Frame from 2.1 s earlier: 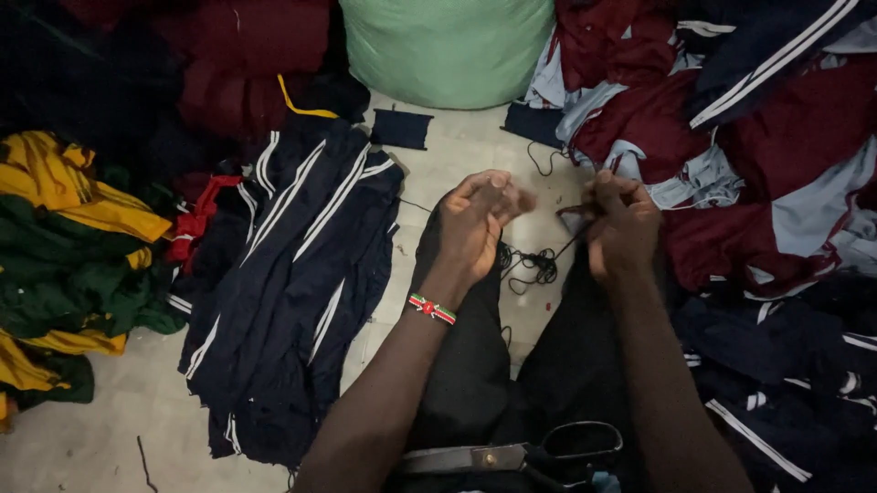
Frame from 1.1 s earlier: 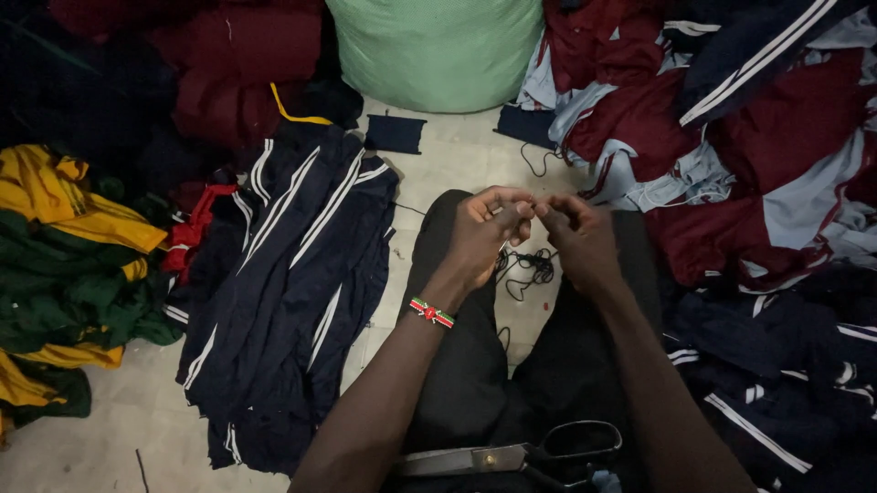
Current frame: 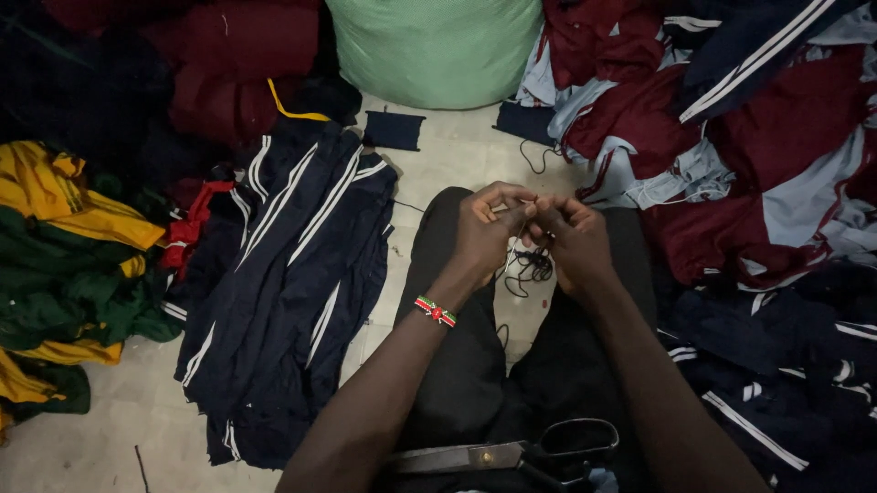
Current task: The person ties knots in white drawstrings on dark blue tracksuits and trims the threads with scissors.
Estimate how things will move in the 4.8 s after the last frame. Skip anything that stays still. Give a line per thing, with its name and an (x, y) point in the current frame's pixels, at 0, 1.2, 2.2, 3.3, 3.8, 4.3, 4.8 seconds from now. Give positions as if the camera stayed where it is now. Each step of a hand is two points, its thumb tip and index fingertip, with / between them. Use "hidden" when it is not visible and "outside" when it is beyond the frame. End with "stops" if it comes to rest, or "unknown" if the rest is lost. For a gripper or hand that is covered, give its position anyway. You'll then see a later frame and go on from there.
dark drawstring cord: (530, 264) (528, 262) (530, 260) (532, 261) (531, 261) (558, 217) (562, 311)
long metal threading needle: hidden (506, 207) (509, 210) (505, 211) (514, 213) (522, 216) hidden
left hand: (534, 205)/(534, 196) (527, 204)/(535, 193) (534, 207)/(539, 198) (527, 202)/(534, 203) (512, 201)/(521, 208) (542, 209)/(548, 205) (596, 231)/(594, 230)
right hand: (535, 202)/(533, 210) (538, 199)/(534, 205) (540, 206)/(543, 205) (535, 205)/(536, 202) (539, 213)/(537, 210) (615, 168)/(649, 145) (575, 255)/(558, 228)

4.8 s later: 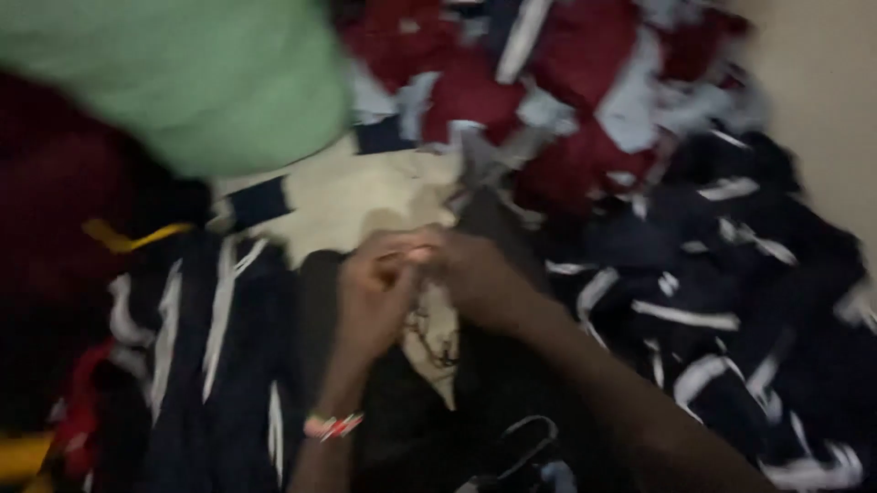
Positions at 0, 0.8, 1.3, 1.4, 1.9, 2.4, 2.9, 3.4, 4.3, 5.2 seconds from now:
navy track pants with white stripes: hidden (732, 353) (736, 204) (667, 158) (461, 185) (377, 249) (420, 241) (376, 313) (395, 301) (402, 274)
dark drawstring cord: (432, 336) (471, 325) (495, 288) (488, 309) (392, 343) (401, 353) (408, 352) (402, 384) hidden (391, 376)
long metal threading needle: hidden hidden hidden (803, 86) (565, 65) (542, 80) (519, 77) (484, 143) (426, 251) hidden
left hand: (422, 250)/(425, 247) (481, 280)/(473, 285) (486, 256)/(477, 261) (447, 230)/(453, 241) (405, 228)/(411, 200) (336, 206)/(327, 193) (320, 255)/(332, 222) (379, 286)/(384, 254) (396, 301)/(413, 258) (371, 230)/(364, 213)
right hand: (426, 273)/(398, 256) (700, 338)/(733, 330) (757, 166)/(800, 184) (702, 127)/(768, 143) (508, 111)/(542, 156) (506, 153)/(555, 140) (518, 162)/(516, 160) (510, 207)/(489, 166) (447, 234)/(447, 253) (396, 211)/(411, 235)

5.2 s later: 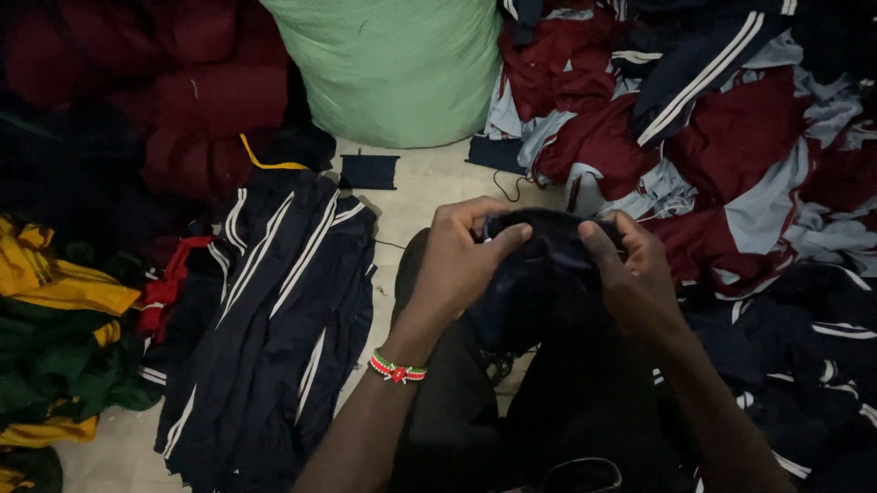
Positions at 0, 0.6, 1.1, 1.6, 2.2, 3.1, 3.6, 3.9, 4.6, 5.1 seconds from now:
navy track pants with white stripes: (541, 281) (543, 280) (553, 285) (543, 284) (560, 281) (562, 268) (586, 290) (584, 278) (575, 288) (569, 292)
dark drawstring cord: (500, 367) (498, 355) (501, 363) (503, 358) (499, 359) (506, 360) (510, 348) (509, 346) (506, 360) (509, 365)
left hand: (526, 233)/(524, 216) (545, 224)/(541, 219) (548, 245)/(545, 242) (535, 253)/(542, 228) (542, 248)/(547, 248) (501, 240)/(525, 212) (559, 255)/(589, 226) (533, 253)/(556, 233) (563, 251)/(568, 247) (550, 266)/(561, 253)
right hand: (564, 223)/(563, 250) (548, 239)/(568, 212) (601, 236)/(609, 240) (546, 246)/(550, 235) (589, 208)/(567, 251) (620, 239)/(620, 249) (583, 257)/(588, 237) (648, 245)/(661, 263) (571, 257)/(579, 224) (558, 257)/(577, 210)

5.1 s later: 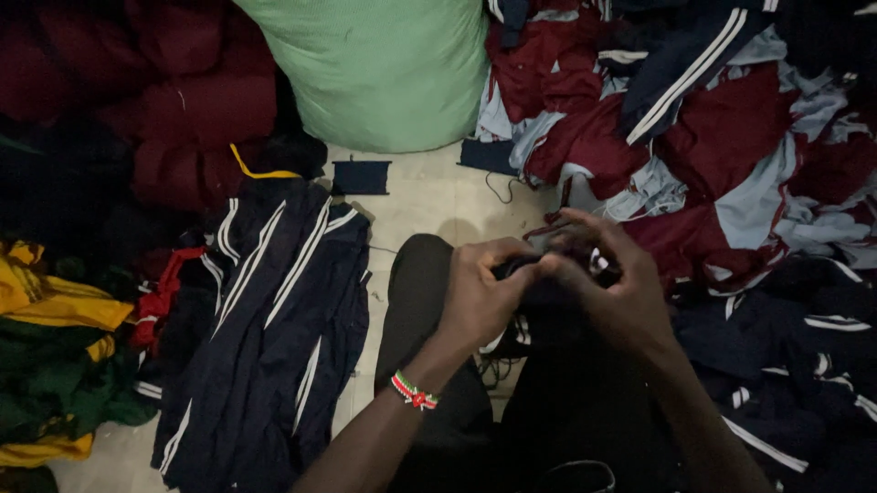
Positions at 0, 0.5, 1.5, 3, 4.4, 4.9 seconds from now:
navy track pants with white stripes: (555, 294) (563, 294) (535, 283) (537, 283) (540, 300) (574, 278)
left hand: (536, 268)/(546, 256) (545, 277)/(548, 260) (507, 247)/(506, 267) (500, 261)/(519, 235) (532, 256)/(520, 283) (570, 265)/(527, 312)
right hand: (542, 260)/(561, 211) (588, 249)/(599, 253) (587, 274)/(604, 274) (580, 239)/(586, 247) (574, 257)/(554, 273) (608, 232)/(608, 222)

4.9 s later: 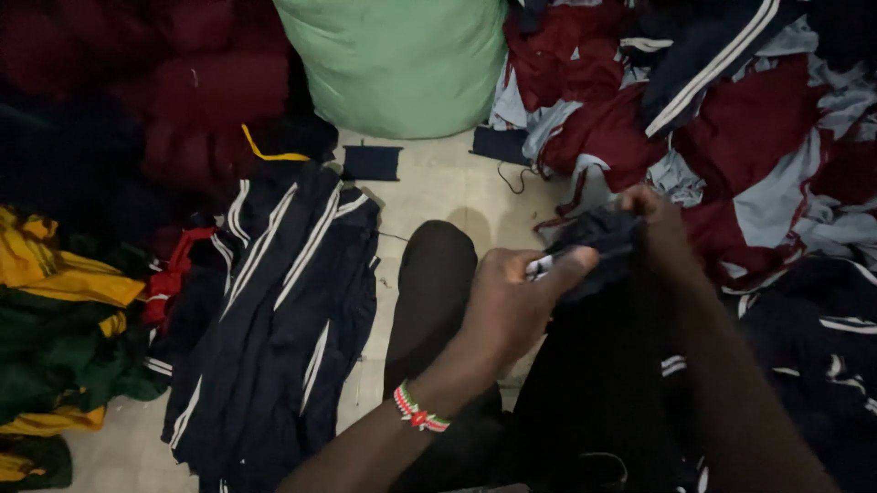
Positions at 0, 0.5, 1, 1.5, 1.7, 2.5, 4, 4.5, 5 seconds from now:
navy track pants with white stripes: (589, 267) (562, 269) (573, 292) (583, 300) (572, 315) (540, 281) (473, 326) (526, 287) (574, 293)
dark drawstring cord: hidden hidden (506, 351) (499, 366) hidden hidden (558, 254) (541, 252) (504, 249)
left hand: (592, 252)/(545, 297) (583, 226)/(594, 211) (547, 248)/(562, 235) (544, 288)/(561, 259) (563, 270)/(567, 267) (582, 216)/(581, 191) (413, 292)/(396, 328) (559, 345)/(553, 341) (496, 247)/(503, 248)
right hand: (623, 223)/(624, 213) (585, 233)/(583, 231) (558, 259)/(561, 215) (628, 237)/(618, 247) (563, 274)/(557, 251) (618, 219)/(599, 237) (818, 202)/(803, 217) (548, 274)/(544, 244) (645, 258)/(648, 231)

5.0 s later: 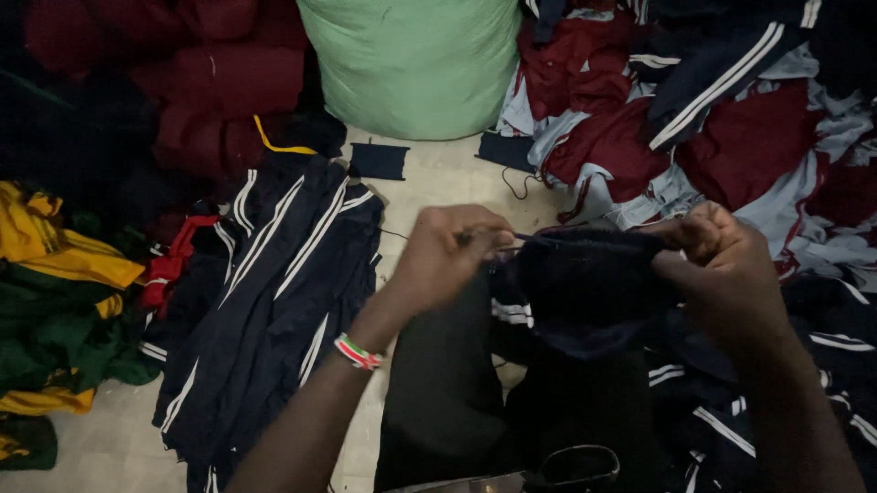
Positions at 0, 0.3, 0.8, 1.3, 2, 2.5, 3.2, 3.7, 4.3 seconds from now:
navy track pants with white stripes: (582, 288) (577, 288) (581, 267) (541, 281) (560, 294) (684, 253) (548, 286) stops
dark drawstring cord: (518, 241) (515, 235) (503, 212) (537, 230) hidden hidden (503, 315) (477, 316) (476, 317)
left hand: (510, 238)/(517, 240) (486, 211)/(483, 236) (453, 180)/(431, 193) (540, 240)/(530, 228) (472, 171)/(453, 180) (659, 173)/(677, 201) (534, 267)/(536, 286) (500, 277)/(497, 296) (502, 286)/(499, 309)
right hand: (653, 257)/(656, 232) (656, 245)/(669, 231) (646, 240)/(651, 217) (564, 253)/(595, 236) (653, 394)/(651, 372) (785, 238)/(805, 238) (541, 285)/(554, 279) (526, 286)/(558, 272) (536, 268)/(537, 265)

